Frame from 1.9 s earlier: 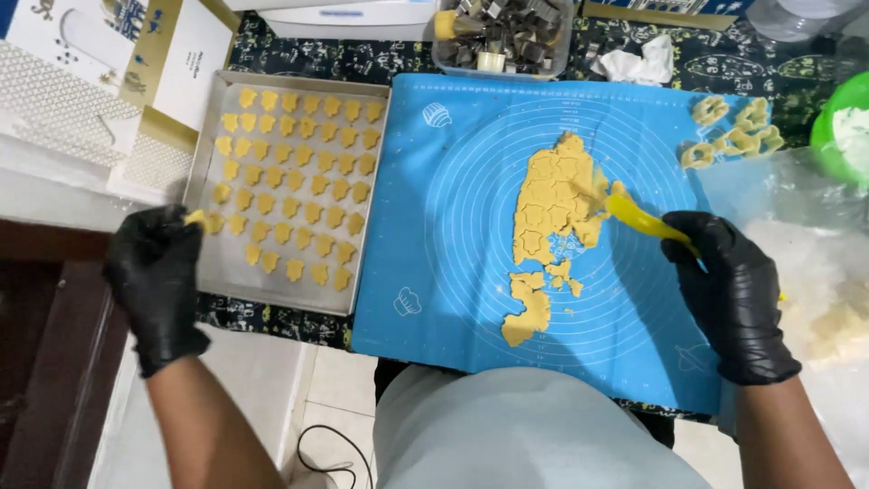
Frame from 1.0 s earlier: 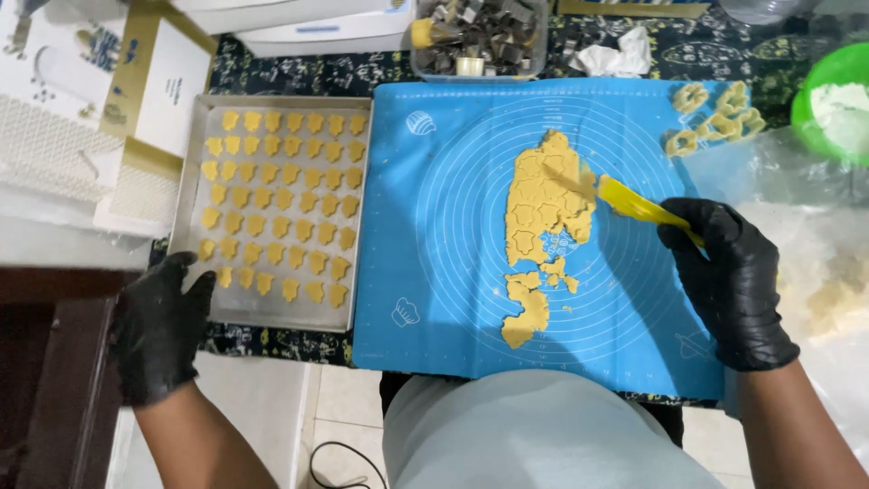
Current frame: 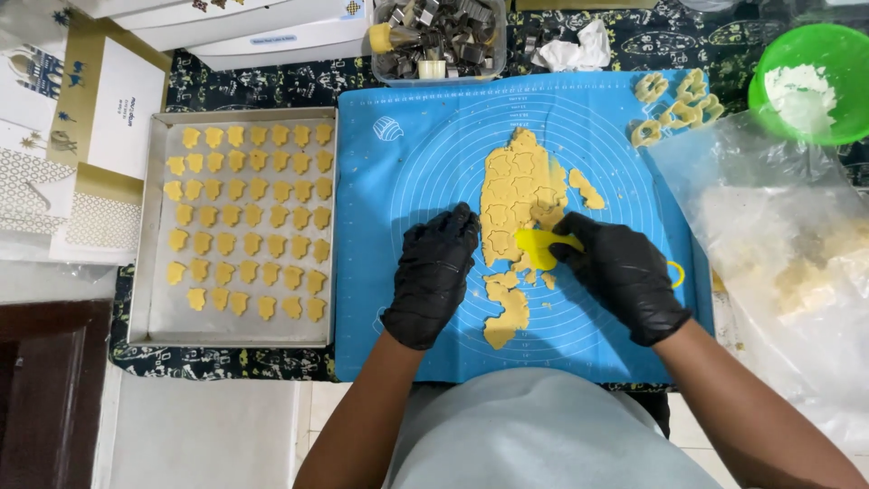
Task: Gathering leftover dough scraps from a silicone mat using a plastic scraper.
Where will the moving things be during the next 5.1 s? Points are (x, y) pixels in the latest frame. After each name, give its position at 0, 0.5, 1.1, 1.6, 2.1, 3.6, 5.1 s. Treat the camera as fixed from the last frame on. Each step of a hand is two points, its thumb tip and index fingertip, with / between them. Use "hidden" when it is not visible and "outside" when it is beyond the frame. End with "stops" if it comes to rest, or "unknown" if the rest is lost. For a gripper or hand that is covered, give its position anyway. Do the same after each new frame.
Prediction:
yellow plastic scraper: (550, 244) (536, 238) (552, 243) (561, 241) (559, 240) (565, 242) (606, 202)
flower-shaped dough cutout: hidden hidden (524, 245) (530, 239) (525, 239) (167, 303) (167, 305)
left hand: (471, 258)/(472, 214) (475, 261)/(476, 220) (510, 237)/(506, 208) (532, 243)/(519, 214) (531, 244)/(527, 219) (163, 305)/(159, 293) (301, 240)/(291, 209)
right hand: (563, 250)/(557, 226) (533, 244)/(532, 223) (563, 250)/(563, 223) (571, 248)/(572, 218) (566, 242)/(569, 213) (576, 253)/(577, 223) (629, 226)/(623, 188)

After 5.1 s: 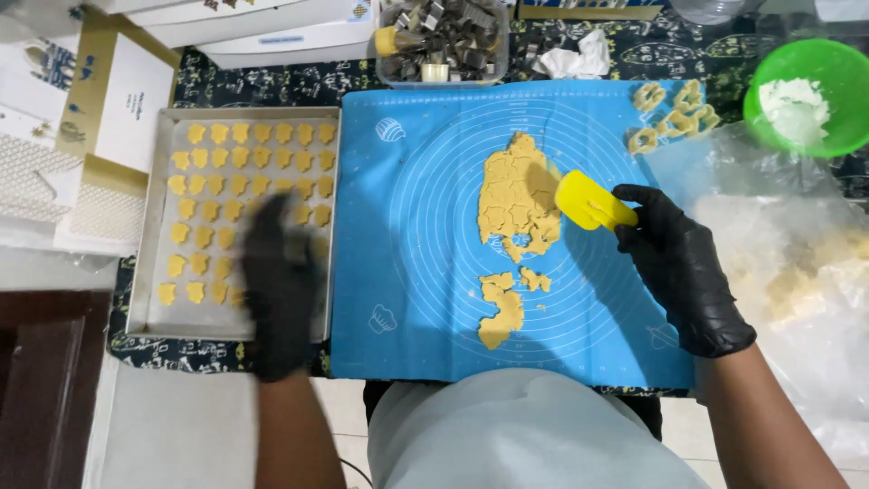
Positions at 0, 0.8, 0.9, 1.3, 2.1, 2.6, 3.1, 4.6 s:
yellow plastic scraper: (602, 206) (602, 222) (601, 222) (601, 220) (617, 214) (595, 203) (582, 197) (608, 188)
flower-shaped dough cutout: (167, 292) (152, 292) (149, 293) (163, 294) stops
left hand: (300, 234)/(292, 204) (121, 275)/(116, 285) (114, 274)/(110, 286) (134, 273)/(123, 284) (461, 234)/(477, 194) (460, 239)/(474, 195) (476, 238)/(475, 194) (507, 268)/(511, 237)
right hand: (623, 230)/(618, 193) (604, 255)/(608, 203) (602, 255)/(604, 206) (617, 258)/(619, 214) (643, 220)/(644, 195) (618, 207)/(614, 186) (599, 197)/(594, 180) (570, 233)/(595, 193)

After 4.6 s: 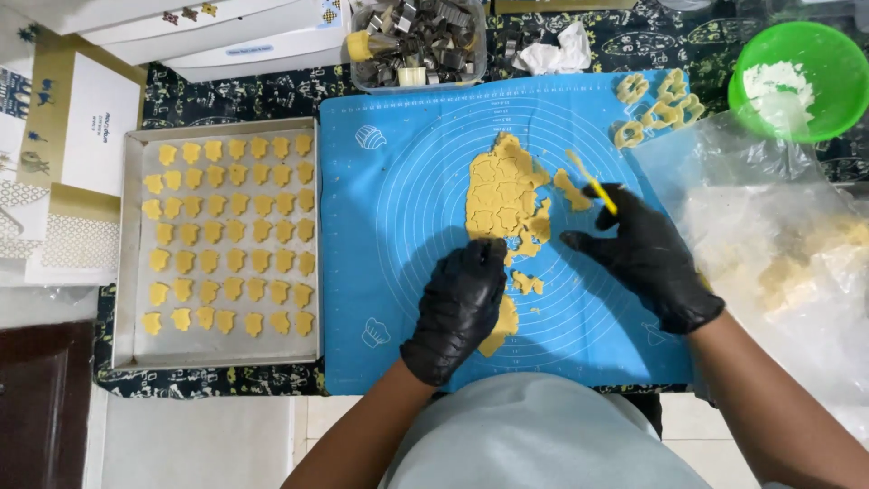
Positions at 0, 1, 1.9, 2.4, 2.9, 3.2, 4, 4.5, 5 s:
yellow plastic scraper: (597, 190) (577, 229) (545, 218) (538, 227) (553, 212) (566, 203) (572, 184) stops
flower-shaped dough cutout: hidden hidden hidden hidden (500, 202) (510, 195) (515, 180) (516, 177) (513, 184)
flower-shaped dough cutout: hidden hidden hidden hidden (524, 201) (535, 193) (547, 177) (545, 176) (544, 184)
left hand: (500, 276)/(502, 244) (449, 270)/(440, 226) (452, 279)/(429, 201) (453, 279)/(429, 199) (456, 200)/(456, 166) (480, 181)/(497, 167) (505, 183)/(495, 161) (508, 190)/(496, 157) (520, 194)/(514, 172)
right hand: (561, 238)/(584, 195) (598, 233)/(598, 193) (553, 234)/(551, 199) (522, 233)/(534, 205) (546, 221)/(558, 191) (556, 207)/(569, 176) (569, 195)/(580, 170) (565, 196)/(582, 170) (560, 198)/(575, 170)

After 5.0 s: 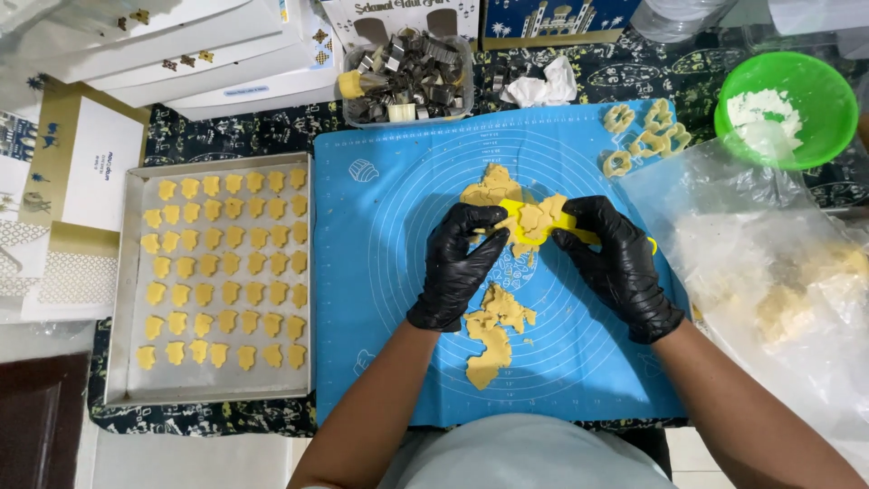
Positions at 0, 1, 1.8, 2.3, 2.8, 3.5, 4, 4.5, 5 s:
yellow plastic scraper: (559, 224) (558, 232) (572, 229) (574, 227) (551, 235) (526, 265) (523, 273) (555, 225) (607, 201)
flower-shaped dough cutout: (500, 221) (568, 151) stops
flower-shaped dough cutout: (534, 217) (532, 228) (539, 228) (533, 216) (556, 143) stops
left hand: (509, 230)/(501, 208) (549, 146)/(551, 119) (537, 243)/(543, 205) (550, 225)/(551, 200) (558, 129)/(558, 106) (441, 189)/(439, 167) (456, 201)/(464, 186) (483, 233)/(483, 214) (504, 255)/(498, 189)
right hand: (550, 232)/(564, 204) (548, 241)/(560, 214) (557, 236)/(567, 213) (556, 233)/(569, 211) (554, 238)/(565, 215) (545, 261)/(533, 240) (536, 272)/(518, 246) (560, 235)/(558, 213) (625, 217)/(624, 183)

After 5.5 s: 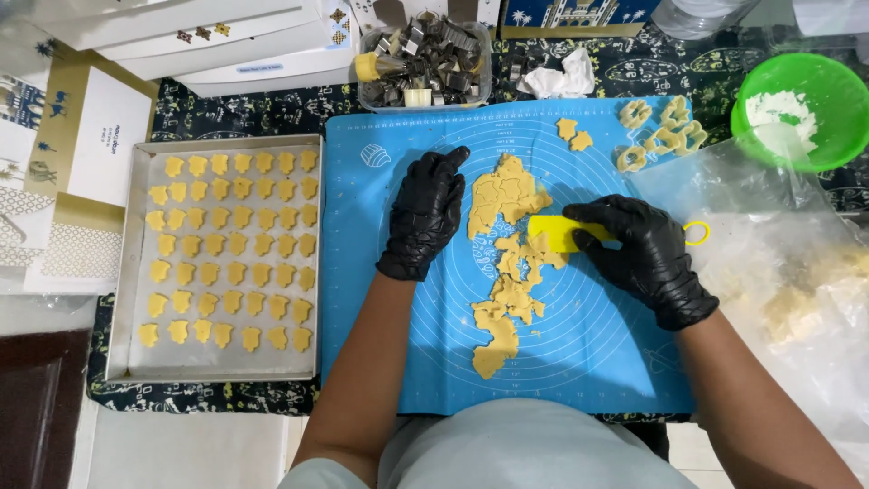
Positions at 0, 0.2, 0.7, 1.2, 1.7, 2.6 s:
yellow plastic scraper: (570, 234) (581, 217) (576, 242) (585, 207) (562, 216) (541, 216)
right hand: (576, 233)/(572, 205) (586, 222)/(585, 196) (584, 235)/(583, 207) (592, 207)/(591, 187) (569, 211)/(568, 194) (537, 215)/(545, 202)

